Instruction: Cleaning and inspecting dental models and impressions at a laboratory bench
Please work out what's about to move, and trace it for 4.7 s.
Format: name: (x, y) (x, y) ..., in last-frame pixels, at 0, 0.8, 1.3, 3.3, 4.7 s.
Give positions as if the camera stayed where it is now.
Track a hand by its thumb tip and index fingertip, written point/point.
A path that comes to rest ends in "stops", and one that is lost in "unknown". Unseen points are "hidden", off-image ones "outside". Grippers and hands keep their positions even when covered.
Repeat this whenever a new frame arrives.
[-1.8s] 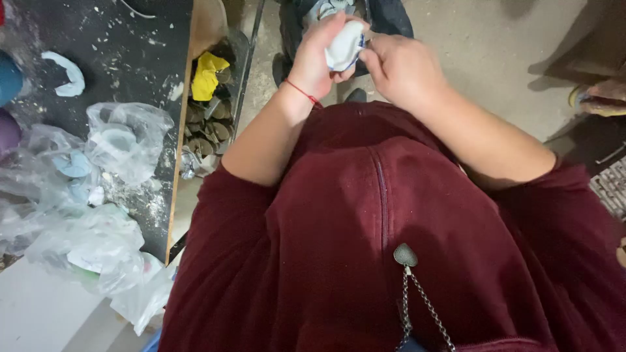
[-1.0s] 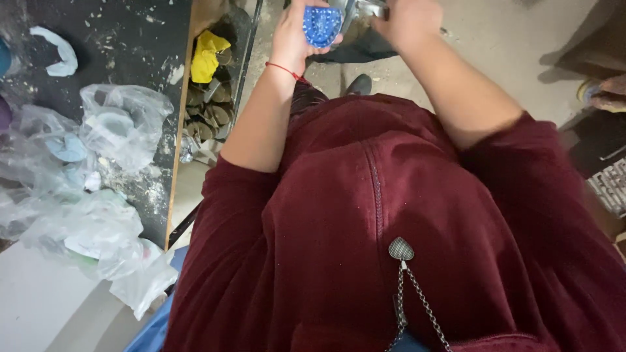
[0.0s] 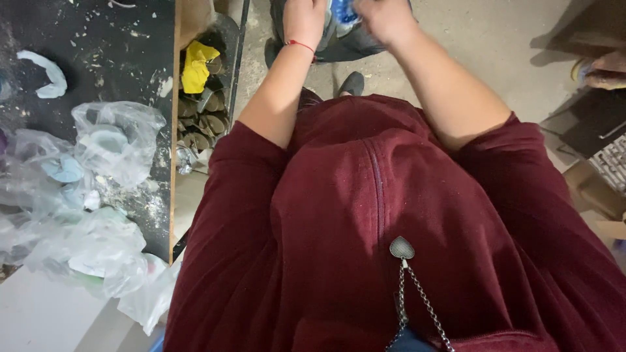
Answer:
blue perforated impression tray: (342, 10) (331, 10) (341, 10) outside (319, 2)
thin metal carving tool: hidden hidden (363, 57) hidden outside
left hand: outside/(314, 8) (339, 19)/(330, 8) (330, 1)/outside outside (321, 5)/outside
right hand: (357, 2)/(368, 14) outside outside outside outside/(359, 2)

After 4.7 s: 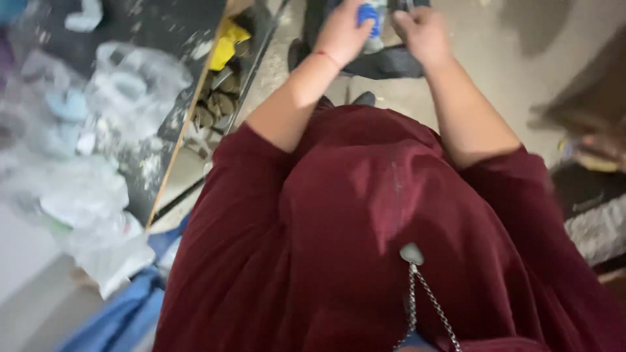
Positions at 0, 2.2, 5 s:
small clear plastic bag with paper slip: (135, 90) (135, 90) (159, 94)
left hand: (370, 22)/(369, 5) outside (143, 92)/(136, 99)

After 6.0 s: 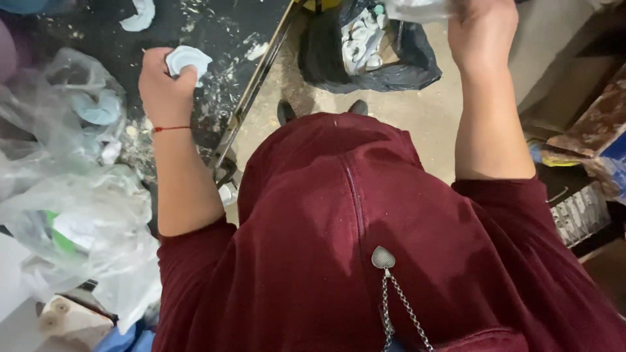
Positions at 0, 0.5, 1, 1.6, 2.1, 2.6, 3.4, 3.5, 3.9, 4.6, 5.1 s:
pale blue dental model: (187, 63) (186, 86) (124, 115) (114, 93) (142, 55) (388, 15) (446, 8) (448, 15) (446, 26) (436, 38) (432, 45)
small clear plastic bag with paper slip: (421, 8) (340, 1) (196, 88) (199, 60) stops
metal plaster nippers: hidden hidden hidden hidden outside (411, 40) (458, 49) (455, 55) (454, 55) (450, 58) (439, 59)
left hand: (186, 69)/(176, 57) (173, 85)/(180, 75) (101, 123)/(112, 95) (138, 95)/(118, 78) (162, 47)/(152, 30) (395, 19)/outside (439, 16)/outside (446, 22)/outside (439, 33)/(449, 9) (435, 38)/(434, 22) (431, 42)/(430, 33)
right hand: (470, 10)/(467, 2) outside (209, 40)/(198, 29) unknown

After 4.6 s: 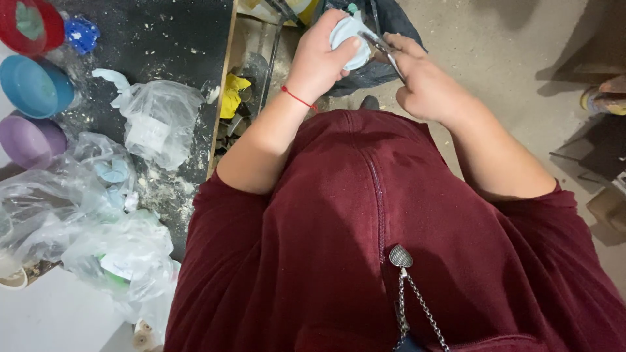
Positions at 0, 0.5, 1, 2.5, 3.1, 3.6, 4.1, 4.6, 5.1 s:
pale blue dental model: (351, 42) (351, 48) (341, 35) (345, 16) (341, 21) (345, 31) (338, 16) (318, 20) (217, 139)
metal plaster nippers: (385, 52) (379, 54) (381, 46) (381, 31) (380, 34) (383, 36) (387, 23) (378, 19) (222, 36)
left hand: (354, 41)/(352, 26) (353, 46)/(353, 36) (347, 34)/(346, 21) (347, 16)/(335, 5) (346, 20)/(337, 8) (346, 31)/(347, 17) (337, 11)/outside (316, 32)/outside (208, 139)/(203, 124)
right hand: (408, 92)/(377, 54) (405, 92)/(381, 84) (412, 87)/(394, 58) (390, 81)/(365, 49) (402, 76)/(372, 61) (405, 75)/(375, 45) (419, 31)/(409, 9) (394, 59)/(376, 18) (238, 56)/(231, 37)

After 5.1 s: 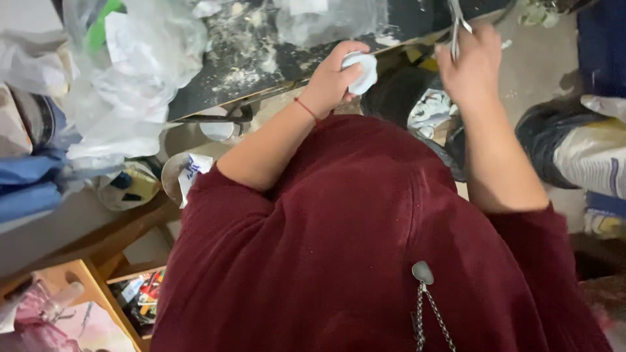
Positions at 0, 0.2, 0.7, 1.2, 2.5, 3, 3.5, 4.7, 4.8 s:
pale blue dental model: (360, 72) (326, 60) (343, 4) outside (312, 8) (312, 8) (312, 8) hidden hidden
small clear plastic bag with paper slip: (328, 20) (328, 20) (328, 20) (334, 13) (316, 9) (320, 5) (319, 6) (350, 23) (377, 45)
metal plaster nippers: (457, 22) outside outside stops
left hand: (359, 65)/(369, 50) (320, 74)/(327, 38) (338, 31)/outside outside (272, 30)/outside (279, 29)/outside (278, 29)/outside outside outside/(356, 11)
right hand: (443, 46)/(457, 30) outside (357, 7)/outside outside unknown

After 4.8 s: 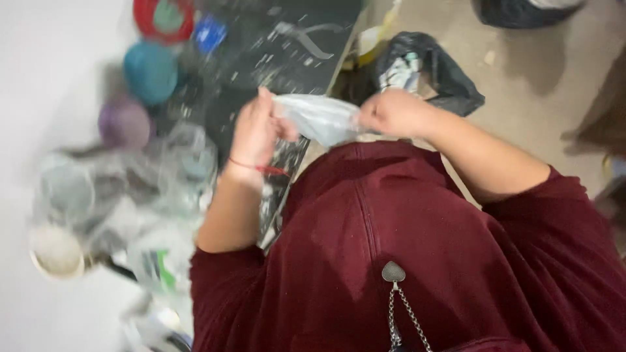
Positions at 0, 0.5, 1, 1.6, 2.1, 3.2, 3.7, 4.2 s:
small clear plastic bag with paper slip: (318, 118) outside outside outside outside hidden hidden hidden
left hand: (266, 91)/(285, 122) (621, 106)/(624, 70) outside outside outside unknown
right hand: (354, 118)/(367, 128) outside outside outside outside unknown

